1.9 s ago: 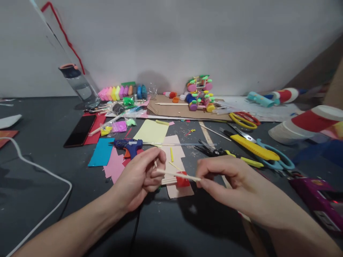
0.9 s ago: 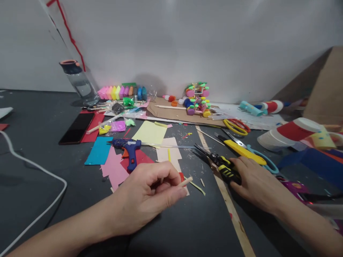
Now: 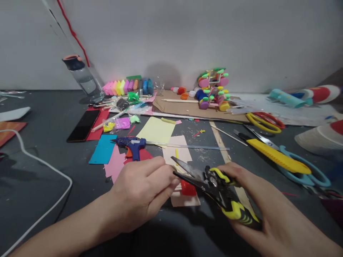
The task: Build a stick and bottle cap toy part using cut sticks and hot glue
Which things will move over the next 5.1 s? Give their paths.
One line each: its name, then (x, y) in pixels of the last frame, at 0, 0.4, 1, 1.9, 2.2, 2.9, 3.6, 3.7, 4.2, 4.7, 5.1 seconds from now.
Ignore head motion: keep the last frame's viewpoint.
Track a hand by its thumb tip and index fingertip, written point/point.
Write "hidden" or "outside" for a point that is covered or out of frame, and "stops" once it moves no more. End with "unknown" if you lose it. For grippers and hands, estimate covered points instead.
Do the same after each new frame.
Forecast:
left hand: (172, 174)/(168, 190) (174, 172)/(170, 184) (174, 176)/(173, 189) (175, 178)/(172, 196) (178, 180)/(174, 198) (178, 180)/(177, 196) (176, 178)/(175, 195) (175, 177)/(175, 194) (179, 178)/(170, 198) (182, 182)/(181, 195) (179, 182)/(177, 196)
right hand: (231, 207)/(215, 171) (218, 207)/(206, 168) (219, 208)/(206, 171) (229, 213)/(214, 179) (230, 213)/(214, 179) (231, 209)/(216, 186) (225, 208)/(212, 183) (226, 207)/(215, 189) (228, 211)/(213, 183) (232, 207)/(220, 191) (232, 213)/(216, 187)

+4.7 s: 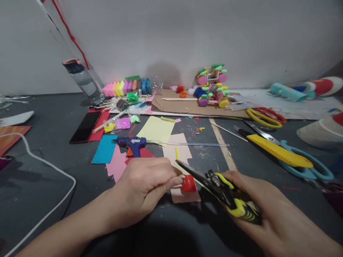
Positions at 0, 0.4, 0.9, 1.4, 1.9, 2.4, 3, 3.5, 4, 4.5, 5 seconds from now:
black and yellow pliers: (223, 190) (220, 192) (224, 189) (218, 193) (224, 155) stops
long wooden stick: (181, 176) (181, 176) (181, 176) (190, 182) (200, 189) (211, 196) (234, 182) (247, 189) (270, 199) (252, 196) (249, 193)
left hand: (179, 177)/(179, 190) (177, 177)/(176, 191) (180, 177)/(180, 189) (178, 174)/(171, 191) (179, 178)/(182, 193) (251, 212)/(217, 204) (248, 169)/(227, 171) (263, 168)/(232, 172) (277, 186)/(248, 187) (243, 187)/(234, 202) (237, 183)/(228, 202)
right hand: (231, 201)/(219, 186) (232, 207)/(215, 182) (227, 202)/(213, 178) (226, 201)/(215, 192) (224, 166)/(233, 159) (214, 214)/(215, 207) (239, 186)/(236, 199) (235, 184)/(230, 191) (248, 190)/(248, 211) (263, 182)/(262, 202) (256, 193)/(248, 196)

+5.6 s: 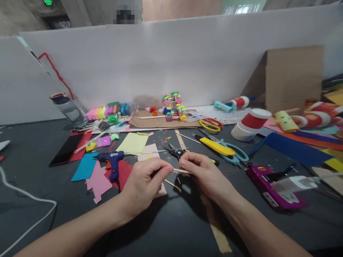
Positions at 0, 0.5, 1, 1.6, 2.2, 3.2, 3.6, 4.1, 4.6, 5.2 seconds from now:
black and yellow pliers: (179, 153) (179, 153) (179, 153) (179, 153) (179, 153) (179, 153) (179, 153) (179, 153) (179, 153) (185, 158)
long wooden stick: (182, 171) (175, 172) (182, 168) (176, 173) (177, 163) (181, 172) (181, 173) (182, 174) (180, 172) (171, 160)
short wooden stick: (176, 171) hidden hidden (171, 175) (168, 168) (172, 184) (172, 185) (172, 185) (169, 178) (166, 169)
left hand: (172, 166)/(171, 176) (170, 168)/(170, 180) (169, 161)/(168, 174) (171, 170)/(165, 185) (165, 168)/(162, 182) (171, 187)/(176, 197) (170, 187)/(176, 198) (172, 189)/(176, 196) (174, 180)/(169, 201) (166, 170)/(167, 188)
right hand: (177, 159)/(183, 169) (173, 166)/(178, 175) (171, 168)/(175, 172) (173, 172)/(180, 179) (171, 172)/(173, 171) (174, 174)/(180, 181) (172, 174)/(179, 181) (172, 176)/(180, 182) (168, 176)/(177, 183) (189, 170)/(192, 158)

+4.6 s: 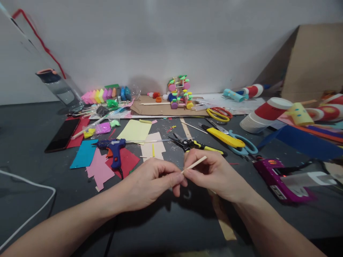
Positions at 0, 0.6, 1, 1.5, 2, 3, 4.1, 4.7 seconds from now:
black and yellow pliers: (188, 146) (191, 148) (193, 145) (195, 162) (192, 166) (187, 166) (186, 165) (184, 163)
long wooden stick: (194, 165) (185, 152) (170, 129) (174, 136) (178, 143) (175, 142) (173, 141) (173, 139)
short wooden stick: (182, 171) (178, 162) (163, 143) (166, 149) (170, 155) (168, 154) (165, 151) hidden
left hand: (187, 174)/(181, 196) (180, 163)/(180, 183) (163, 143)/(168, 164) (168, 148)/(169, 170) (170, 157)/(172, 175) (169, 153)/(165, 176) (170, 154)/(166, 166) (170, 148)/(167, 160)
right hand: (180, 169)/(189, 177) (196, 161)/(199, 148) (198, 153)/(195, 139) (201, 172)/(183, 150) (195, 178)/(182, 154) (191, 178)/(176, 156) (188, 178)/(176, 161) (188, 175)/(176, 156)

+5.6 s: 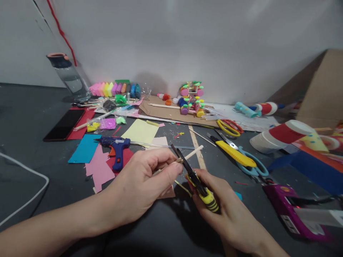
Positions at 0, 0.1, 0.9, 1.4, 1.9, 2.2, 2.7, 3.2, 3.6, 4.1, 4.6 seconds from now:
black and yellow pliers: (198, 184) (197, 183) (196, 182) (208, 176) (205, 160) (205, 160) (205, 160) (203, 162) (199, 163) (176, 171) (176, 180)
long wooden stick: (191, 155) (189, 153) (189, 150) (185, 142) (190, 161) (185, 176) (191, 155) (196, 137) stops
short wooden stick: hidden hidden hidden hidden hidden hidden hidden (177, 166) (140, 160) (135, 161) (137, 165)
short wooden stick: hidden hidden hidden hidden hidden hidden (182, 174) (189, 170) (154, 165) (150, 164) (152, 170)
left hand: (185, 163)/(175, 182) (184, 162)/(174, 180) (183, 154)/(176, 170) (178, 148)/(169, 162) (177, 164)/(176, 175) (180, 182)/(176, 188) (176, 175)/(172, 186) (194, 172)/(184, 179) (161, 162)/(154, 170) (150, 163)/(149, 167) (155, 168)/(152, 173)
right hand: (199, 195)/(188, 182) (198, 195)/(187, 181) (194, 194)/(185, 185) (198, 187)/(195, 160) (208, 161)/(208, 151) (192, 178)/(184, 178) (200, 162)/(199, 169) (200, 157)/(204, 151) (205, 169)/(203, 157) (178, 182)/(173, 163) (177, 192)/(172, 173)

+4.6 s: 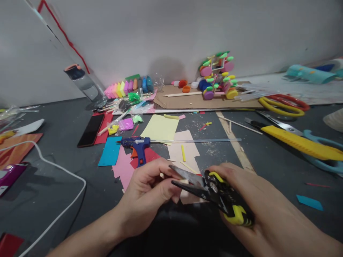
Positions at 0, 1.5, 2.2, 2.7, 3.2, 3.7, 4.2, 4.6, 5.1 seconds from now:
black and yellow pliers: (220, 196) (222, 192) (231, 185) (239, 150) (237, 153) stops
short wooden stick: (162, 176) (152, 191) (153, 190) (161, 186) (157, 197) (153, 188) (162, 189) (164, 194) (162, 198)
short wooden stick: (182, 182) (184, 181) (184, 179) (168, 192) (168, 184) (161, 180) (170, 182) (167, 181) (166, 186)
left hand: (186, 180)/(183, 186) (181, 177)/(184, 181) (183, 174)/(187, 185) (173, 158)/(176, 175) (166, 160)/(186, 167) (156, 153)/(173, 169) (161, 159)/(184, 168) (163, 162)/(179, 169) (162, 162)/(180, 169)
right hand: (217, 203)/(206, 178) (219, 196)/(208, 179) (224, 188)/(217, 176) (231, 154)/(242, 142) (187, 216)/(169, 202) (164, 199)/(164, 205) (171, 184)/(171, 182) (171, 182)/(167, 184) (171, 184)/(169, 188)

